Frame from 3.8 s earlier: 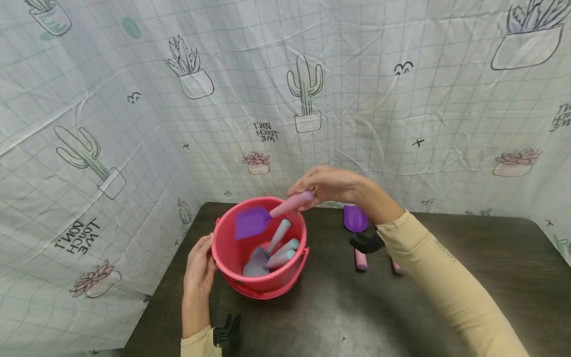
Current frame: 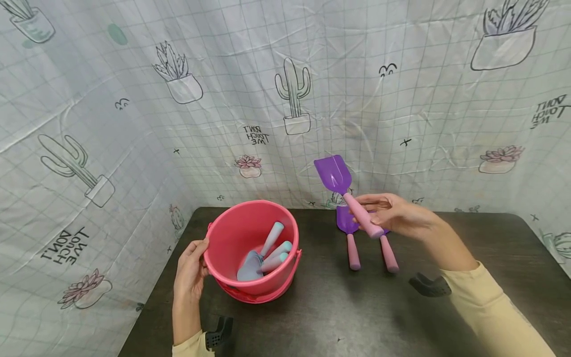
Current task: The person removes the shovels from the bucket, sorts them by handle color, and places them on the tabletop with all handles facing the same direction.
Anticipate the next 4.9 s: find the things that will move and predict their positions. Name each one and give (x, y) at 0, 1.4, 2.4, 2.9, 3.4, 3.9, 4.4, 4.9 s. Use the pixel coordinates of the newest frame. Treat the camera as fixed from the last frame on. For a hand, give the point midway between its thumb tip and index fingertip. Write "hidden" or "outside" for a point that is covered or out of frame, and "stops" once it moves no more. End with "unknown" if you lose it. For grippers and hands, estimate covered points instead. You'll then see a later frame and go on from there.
purple shovel with pink handle: (347, 196) (364, 211) (401, 218) (410, 229) (415, 238) stops
right hand: (369, 211) (398, 223) (426, 230) (436, 235) (439, 244) (437, 251) stops

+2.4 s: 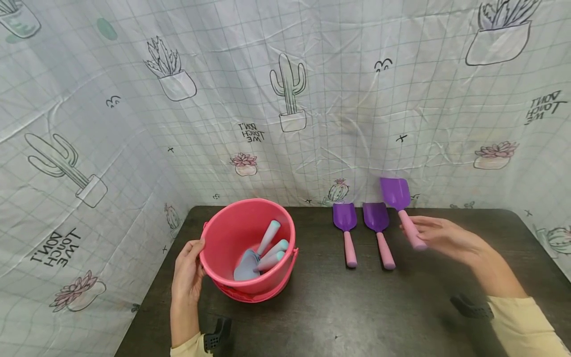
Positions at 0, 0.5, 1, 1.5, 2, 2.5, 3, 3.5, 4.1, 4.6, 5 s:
purple shovel with pink handle: (402, 213) (412, 221) (415, 230) (415, 235) (415, 235) (413, 235) (404, 235) stops
right hand: (422, 226) (432, 231) (435, 240) (433, 247) (434, 246) (434, 246) (434, 237) (423, 229) (407, 224) (394, 215) (378, 216)

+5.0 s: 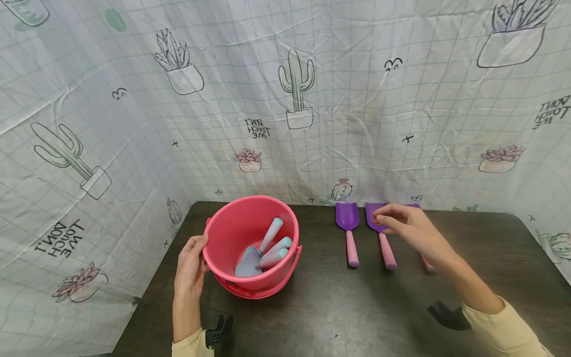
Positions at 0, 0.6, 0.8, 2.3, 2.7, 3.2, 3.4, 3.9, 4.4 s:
right hand: (383, 216) (353, 218) (348, 219) (297, 225) (286, 228) (279, 228) (277, 227) (268, 229) (260, 235)

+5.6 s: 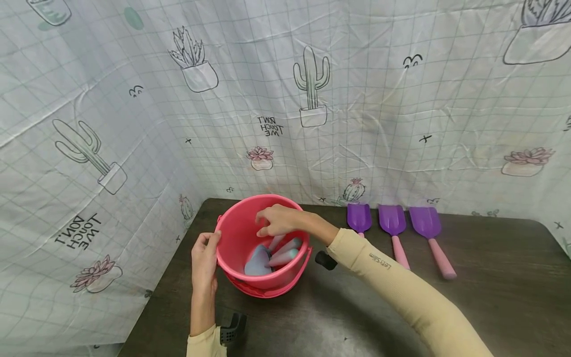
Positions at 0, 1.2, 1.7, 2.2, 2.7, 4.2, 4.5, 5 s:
light blue trowel: (270, 249) (273, 254) (274, 251) (275, 246) (279, 238) (275, 217) (275, 214) (280, 208)
right hand: (269, 230) (292, 244) (290, 241) (289, 235) (293, 228) (301, 202) (306, 200) (306, 211)

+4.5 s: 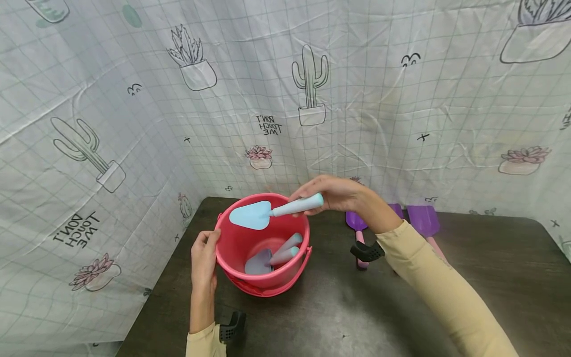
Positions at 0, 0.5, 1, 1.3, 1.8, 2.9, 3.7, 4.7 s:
light blue trowel: (274, 212) (278, 206) (289, 206) (300, 204) (312, 207) (337, 221) (354, 238) (366, 259)
right hand: (305, 198) (305, 210) (309, 216) (316, 214) (329, 216) (354, 231) (368, 247) (378, 269)

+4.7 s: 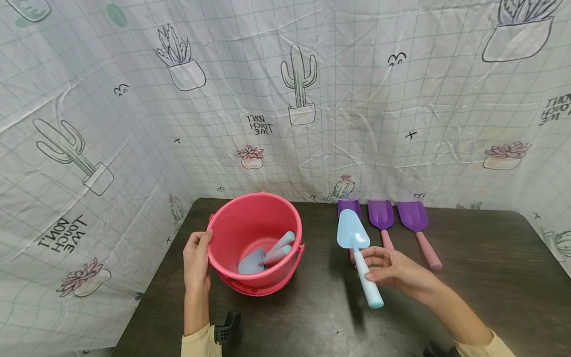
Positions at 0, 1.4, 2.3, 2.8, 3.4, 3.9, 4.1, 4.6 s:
light blue trowel: (358, 256) (361, 298) (362, 312) stops
right hand: (369, 265) (372, 309) (374, 324) (374, 324) (373, 323) (372, 311) (370, 305) (363, 293)

